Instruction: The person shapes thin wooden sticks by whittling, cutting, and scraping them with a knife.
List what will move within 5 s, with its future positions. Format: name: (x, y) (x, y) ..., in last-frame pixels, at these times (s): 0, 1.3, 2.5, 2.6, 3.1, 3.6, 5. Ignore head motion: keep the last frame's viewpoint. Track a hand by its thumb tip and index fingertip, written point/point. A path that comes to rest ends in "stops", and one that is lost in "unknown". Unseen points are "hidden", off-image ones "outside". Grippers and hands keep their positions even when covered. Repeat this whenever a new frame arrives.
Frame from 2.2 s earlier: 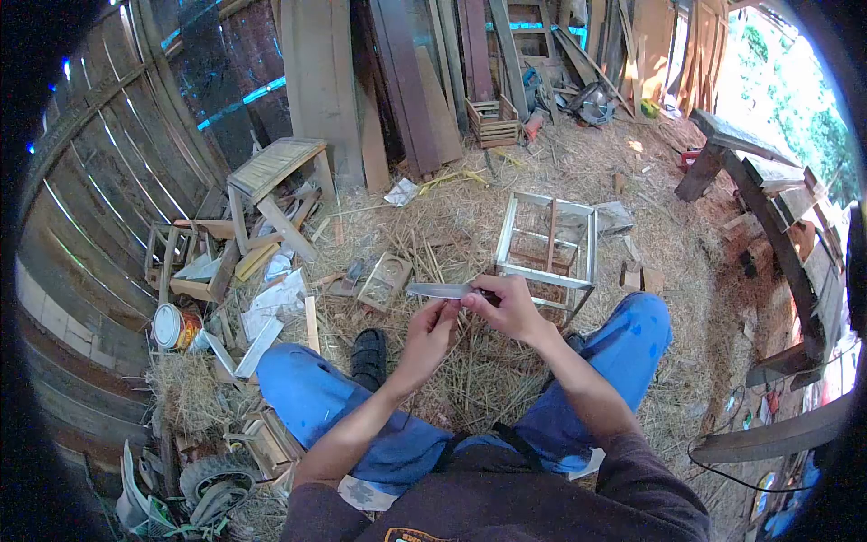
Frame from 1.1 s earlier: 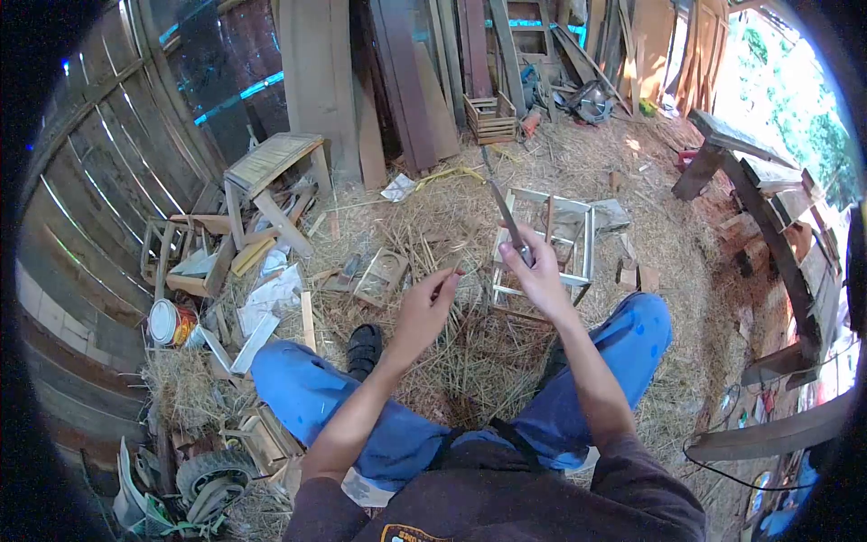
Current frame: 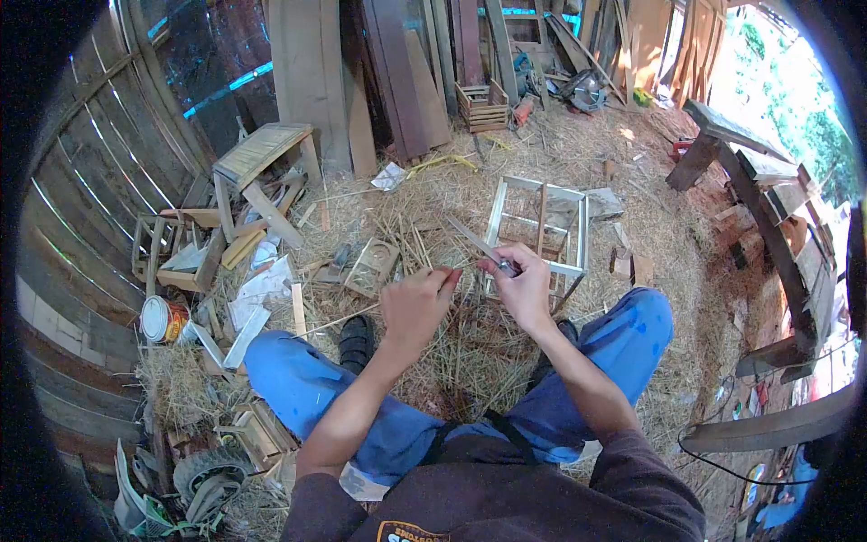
knife with dark handle: (484, 247) (470, 247) (491, 237) (487, 246) (471, 246) (489, 233) (483, 228)
thin wooden stick: (393, 301) (372, 308) (397, 301) (397, 299) (454, 288) (465, 275) (467, 258)
left hand: (458, 276)/(446, 276) (438, 289)/(431, 287) (442, 285)/(442, 274) (443, 288)/(446, 275) (453, 311)/(470, 299) (459, 296)/(461, 281) (451, 299)/(460, 306)
right hand: (483, 264)/(494, 256) (469, 275)/(468, 276) (481, 262)/(480, 269) (481, 261)/(487, 264) (462, 268)/(461, 275) (470, 265)/(470, 265) (497, 247)/(497, 228)

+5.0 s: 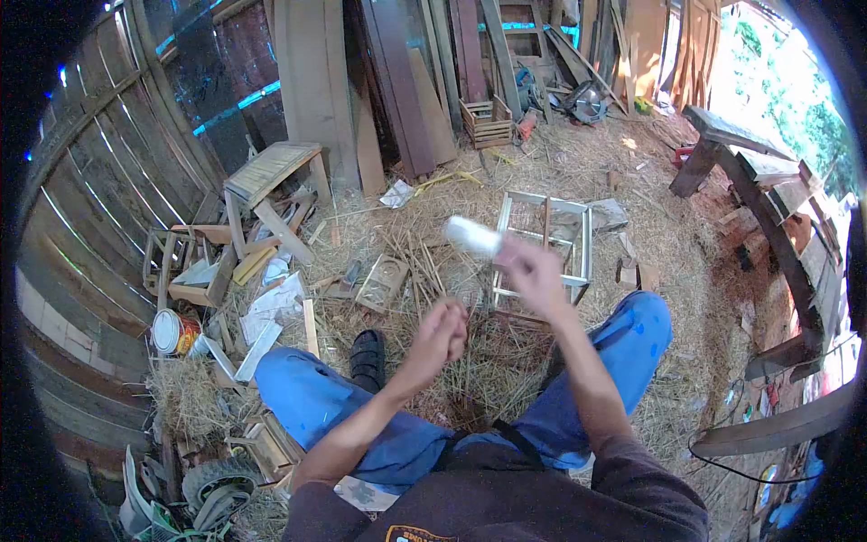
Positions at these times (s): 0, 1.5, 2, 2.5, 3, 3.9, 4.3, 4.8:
knife with dark handle: (488, 243) (472, 289) (450, 314) (474, 288) (461, 285) (469, 267) (440, 303) (461, 297)
thin wooden stick: (473, 271) (448, 227) (484, 235) (448, 231) (477, 230) (425, 215) (433, 263) (467, 229)
left hand: (458, 311)/(467, 318) (441, 314)/(449, 325) (452, 318)/(458, 329) (436, 316)/(445, 326) (453, 305)/(460, 319) (417, 291)/(429, 294) (447, 301)/(453, 300) (452, 308)/(460, 315)
right hand: (502, 261)/(501, 242) (487, 302)/(507, 289) (472, 322)/(487, 307) (486, 301)/(508, 287) (478, 295)/(497, 281) (477, 281)/(497, 272) (459, 312)/(470, 298) (483, 300)/(494, 284)

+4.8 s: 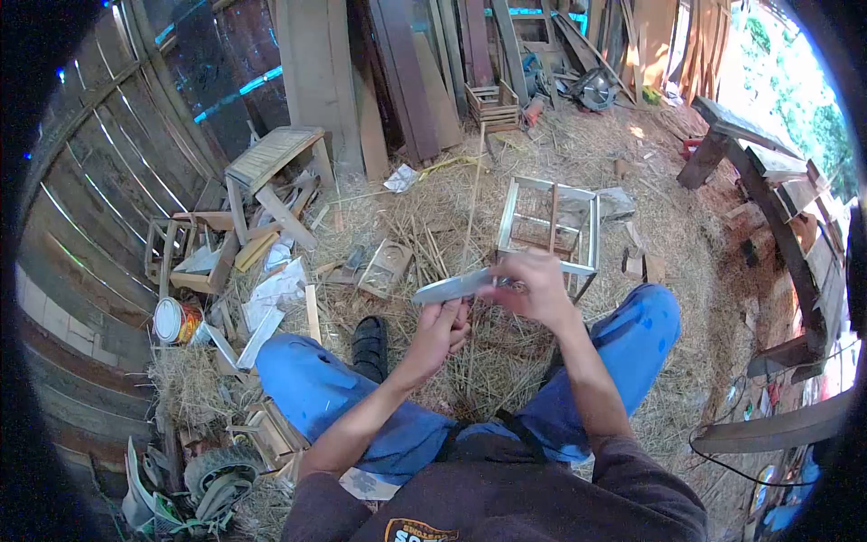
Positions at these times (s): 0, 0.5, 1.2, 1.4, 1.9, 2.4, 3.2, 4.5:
knife with dark handle: (466, 285) (484, 259) (458, 289) (464, 287) (518, 227) (454, 278) (451, 298) (454, 297)
thin wooden stick: (473, 214) (449, 240) (481, 211) (481, 212) (447, 233) (462, 241) (488, 218) (483, 220)
left hand: (456, 296)/(465, 303) (446, 282)/(460, 288) (460, 290)/(469, 289) (460, 289)/(466, 293) (439, 287)/(444, 307) (451, 277)/(455, 298) (460, 306)/(466, 303) (461, 298)/(468, 288)
right hand: (489, 288)/(500, 271) (497, 272)/(517, 261) (475, 297)/(492, 276) (481, 293)/(499, 270) (526, 238)/(541, 236) (469, 289)/(486, 270) (470, 306)/(479, 284) (472, 303)/(484, 281)

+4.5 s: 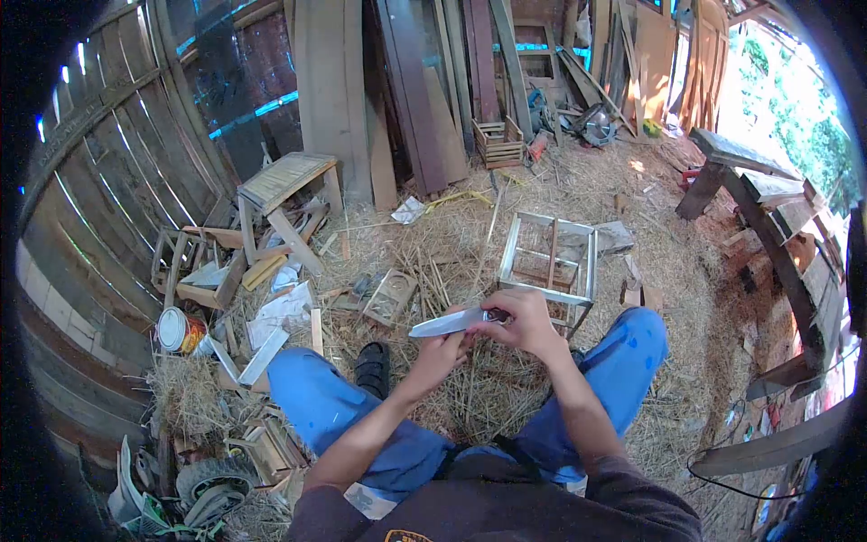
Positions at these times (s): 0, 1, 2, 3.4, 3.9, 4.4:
knife with dark handle: (458, 322) (451, 321) (545, 255) (453, 325) (464, 322) (472, 312)
thin wooden stick: (486, 252) (486, 268) (477, 265) (477, 279) (482, 279) (480, 266)
left hand: (465, 324)/(471, 315) (458, 325)/(466, 319) (453, 329)/(468, 327) (461, 328)/(466, 321) (463, 329)/(467, 342) (453, 326)/(456, 344)
right hand: (474, 328)/(486, 309) (468, 336)/(481, 316) (548, 275)/(559, 271) (470, 338)/(485, 319) (481, 331)/(501, 313) (484, 324)/(505, 308)

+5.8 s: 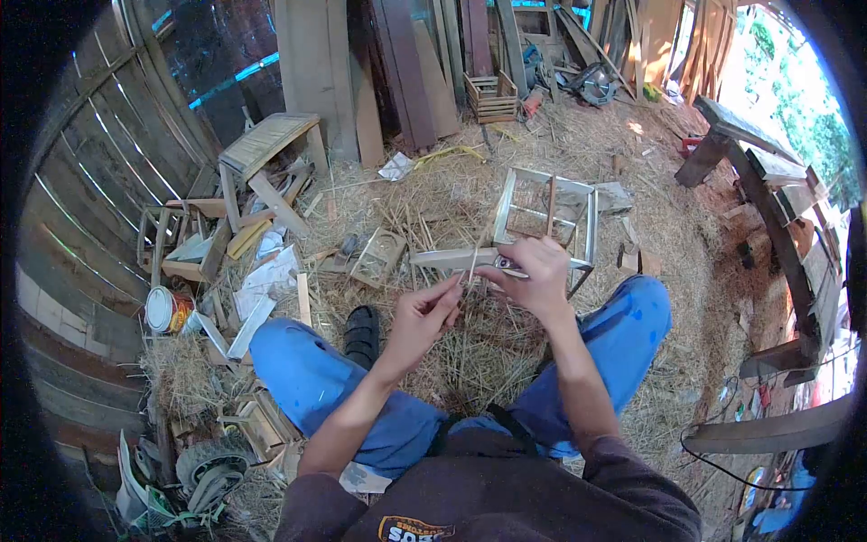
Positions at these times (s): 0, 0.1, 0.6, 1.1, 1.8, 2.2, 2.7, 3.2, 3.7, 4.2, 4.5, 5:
knife with dark handle: (466, 259) (473, 259) (489, 247) (458, 283) (502, 262) (435, 298) (448, 301) (507, 232) (521, 216) (487, 239) (481, 241) (450, 272)
thin wooden stick: (478, 244) (481, 243) (466, 249) (475, 256) (467, 257) (462, 268) (469, 272) (481, 265) (456, 279) (444, 277) (451, 281) (451, 264)
left hand: (455, 290)/(465, 281) (458, 296)/(466, 280) (441, 300)/(451, 294) (450, 297)/(458, 292) (444, 299)/(452, 289) (442, 300)/(453, 298) (451, 308)/(458, 294) (456, 311)/(465, 317) (441, 312)/(449, 316) (448, 298)/(436, 261) (453, 292)/(450, 270) (442, 291)/(448, 277)
right hand: (479, 273)/(498, 258) (491, 270)/(511, 255) (500, 263)/(520, 250) (480, 292)/(495, 276) (492, 269)/(500, 266) (456, 311)/(470, 293) (469, 310)/(480, 290) (520, 248)/(539, 234) (531, 233)/(549, 226) (498, 253)/(518, 251) (495, 254)/(511, 252) (468, 284)/(478, 271)

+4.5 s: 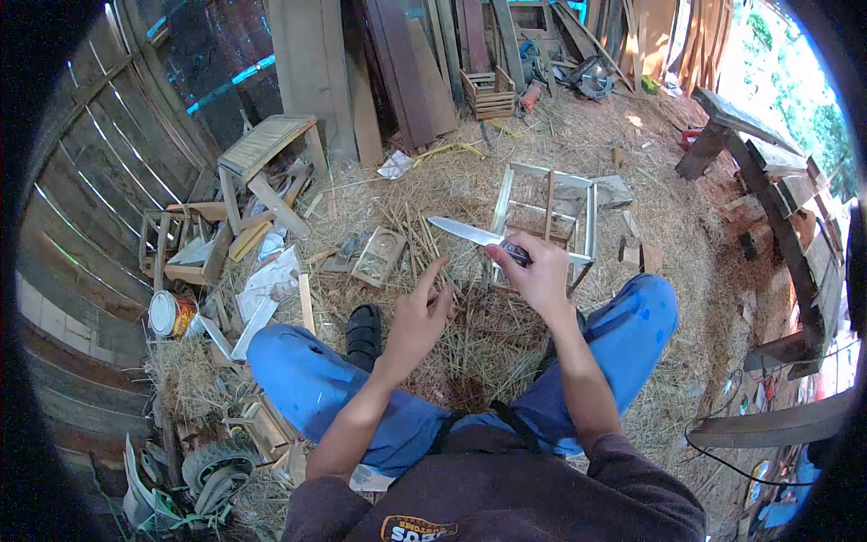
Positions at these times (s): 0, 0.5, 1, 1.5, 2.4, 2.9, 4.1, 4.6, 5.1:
knife with dark handle: (478, 237) (447, 269) (448, 285) (504, 229) (491, 239) (438, 282) (472, 270) (460, 268) (446, 283)
thin wooden stick: (448, 278) (448, 261) (467, 258) (468, 255) (446, 265) (458, 263) (468, 265) (447, 240) (463, 253)
left hand: (451, 289)/(448, 267) (439, 288)/(445, 274) (446, 291)/(452, 293) (441, 292)/(454, 280) (433, 298)/(443, 290) (447, 285)/(454, 267) (443, 301)/(454, 288) (427, 292)/(436, 276) (447, 287)/(457, 271)
right hand: (492, 250)/(509, 248) (465, 281)/(476, 267) (467, 295)/(481, 276) (515, 244)/(533, 234) (508, 253)/(526, 246) (459, 296)/(471, 278) (492, 280)/(513, 267) (479, 283)/(501, 271) (469, 288)/(489, 270)

